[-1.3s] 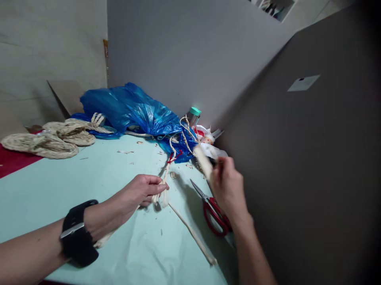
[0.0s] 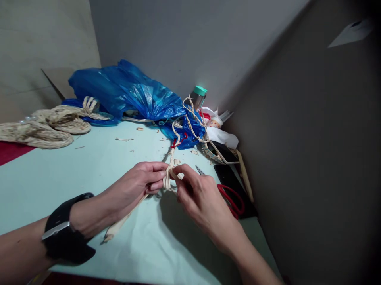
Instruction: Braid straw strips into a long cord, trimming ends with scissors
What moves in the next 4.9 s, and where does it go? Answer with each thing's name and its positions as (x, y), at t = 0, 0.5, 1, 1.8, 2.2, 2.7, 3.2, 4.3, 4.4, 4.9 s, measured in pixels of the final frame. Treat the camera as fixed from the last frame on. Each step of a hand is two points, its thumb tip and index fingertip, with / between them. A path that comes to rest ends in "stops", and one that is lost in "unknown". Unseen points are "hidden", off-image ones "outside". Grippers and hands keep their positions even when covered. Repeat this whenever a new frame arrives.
narrow straw strip: hidden hidden hidden (243, 160) (191, 232) (179, 232) (167, 232) (182, 253) (189, 258) hidden
left hand: (171, 176)/(176, 176) (172, 177)/(177, 175) (175, 180)/(172, 180) (171, 183)/(172, 182) (170, 179)/(171, 183) (174, 180)/(175, 181) (173, 181)/(174, 178) (171, 179)/(167, 187) (172, 178)/(170, 184) (171, 180)/(172, 189)
right hand: (180, 184)/(172, 182) (178, 187)/(179, 194) (189, 197)/(184, 192) (238, 158)/(228, 164) (176, 180)/(186, 195) (172, 186)/(177, 200) (177, 177)/(178, 185) (165, 194)/(161, 192) (161, 192)/(163, 192) (166, 184)/(158, 182)

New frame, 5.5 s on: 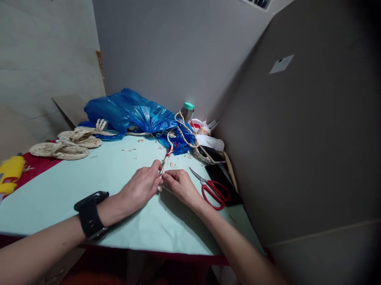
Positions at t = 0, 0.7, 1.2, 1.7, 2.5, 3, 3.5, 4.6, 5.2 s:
narrow straw strip: hidden (171, 209) (158, 241) stops
left hand: (161, 177)/(164, 174) (161, 172)/(160, 181) (167, 177)/(168, 177) (164, 180)/(160, 183) (164, 178)/(162, 178) (165, 181)/(163, 179) (160, 175)/(159, 183) (166, 180)/(167, 178) (166, 179)/(161, 182)
right hand: (164, 175)/(170, 187) (163, 174)/(163, 183) (163, 175)/(162, 178) (169, 180)/(169, 184) (159, 182)/(161, 187) (162, 179)/(165, 190) (165, 178)/(168, 191) (161, 179)/(162, 186) (172, 174)/(168, 170)

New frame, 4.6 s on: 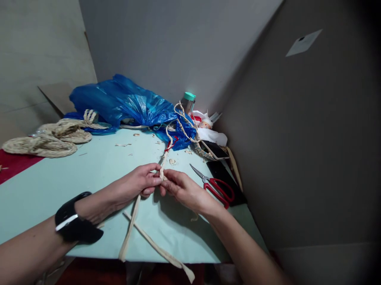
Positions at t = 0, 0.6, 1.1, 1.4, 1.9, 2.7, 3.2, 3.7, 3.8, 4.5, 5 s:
narrow straw strip: (160, 249) (160, 249) (141, 235) (211, 232) (215, 211) (206, 185) (190, 167) (201, 187) (199, 183) (169, 183) (185, 242)
left hand: (165, 180)/(166, 177) (165, 179)/(159, 183) (165, 178)/(156, 182) (165, 179)/(156, 183) (165, 179)/(157, 183) (165, 181)/(157, 185) (165, 179)/(157, 184) (164, 178)/(157, 183) (163, 177)/(158, 183) (164, 178)/(162, 183) (164, 179)/(163, 181)
right hand: (159, 181)/(160, 188) (172, 174)/(167, 169) (151, 255)/(148, 245) (199, 187)/(198, 189) (204, 178)/(206, 185) (214, 176)/(210, 172) (194, 170)/(192, 173) (199, 170)/(198, 171) (197, 173)/(198, 173) (171, 183)/(172, 188) (171, 195)/(169, 196)

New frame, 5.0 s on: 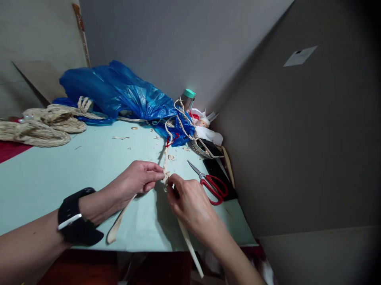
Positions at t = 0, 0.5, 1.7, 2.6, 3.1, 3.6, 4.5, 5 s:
narrow straw strip: (185, 234) (175, 226) (156, 237) (194, 226) (206, 237) (180, 224) (193, 228) (190, 229)
left hand: (166, 174)/(164, 177) (168, 177)/(163, 176) (166, 179)/(166, 179) (167, 181)/(162, 173) (157, 174)/(156, 180) (157, 176)/(154, 186) (155, 188)/(157, 192) (166, 173)/(165, 177)
right hand: (172, 190)/(169, 191) (173, 183)/(173, 186) (166, 183)/(164, 192) (159, 180)/(157, 190) (162, 181)/(164, 192) (159, 176)/(163, 189) (162, 178)/(165, 191) (163, 176)/(160, 189)

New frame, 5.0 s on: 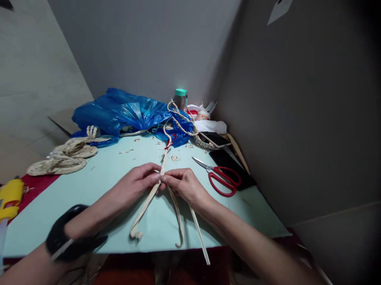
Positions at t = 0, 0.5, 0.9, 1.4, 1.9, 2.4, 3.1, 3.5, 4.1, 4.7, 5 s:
narrow straw strip: (196, 224) (204, 232) hidden hidden hidden (136, 249) (147, 241) (150, 270) outside (123, 235) (122, 237)
left hand: (162, 173)/(164, 178) (165, 181)/(164, 194) (162, 182)/(160, 194) (165, 184)/(160, 199) (163, 182)/(164, 189) (163, 185)/(162, 190) (159, 185)/(157, 196) (157, 205)/(167, 201) (163, 205)/(167, 204) (165, 184)/(164, 189) (164, 185)/(165, 192)
right hand: (162, 178)/(161, 190) (169, 183)/(167, 191) (173, 183)/(170, 192) (170, 197)/(165, 193) (158, 206)/(157, 193) (164, 187)/(163, 194) (164, 183)/(166, 190) (166, 184)/(166, 191) (160, 184)/(167, 185) (161, 184)/(162, 192) (168, 190)/(169, 199)

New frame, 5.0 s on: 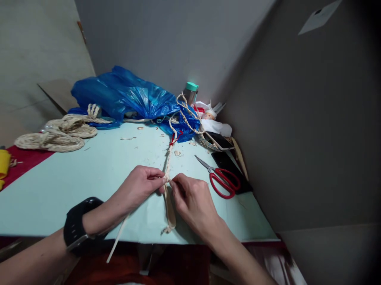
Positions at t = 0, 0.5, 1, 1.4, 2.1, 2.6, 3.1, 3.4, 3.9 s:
narrow straw strip: (123, 226) (124, 230) (118, 236) (132, 237) (158, 240) (162, 229) (158, 208) (154, 205) (154, 206)
left hand: (169, 180)/(168, 187) (170, 180)/(169, 184) (166, 183)/(166, 177) (157, 183)/(156, 196) (172, 178)/(172, 180) (170, 178)/(172, 179) (167, 176)/(166, 178) (164, 178)/(166, 183) (165, 179)/(167, 185)
right hand: (173, 185)/(173, 194) (159, 208)/(156, 203) (165, 179)/(166, 191) (165, 180)/(166, 197) (166, 181)/(164, 184) (168, 182)/(166, 173) (173, 185)/(169, 173) (167, 173)/(163, 175) (171, 170)/(169, 173)

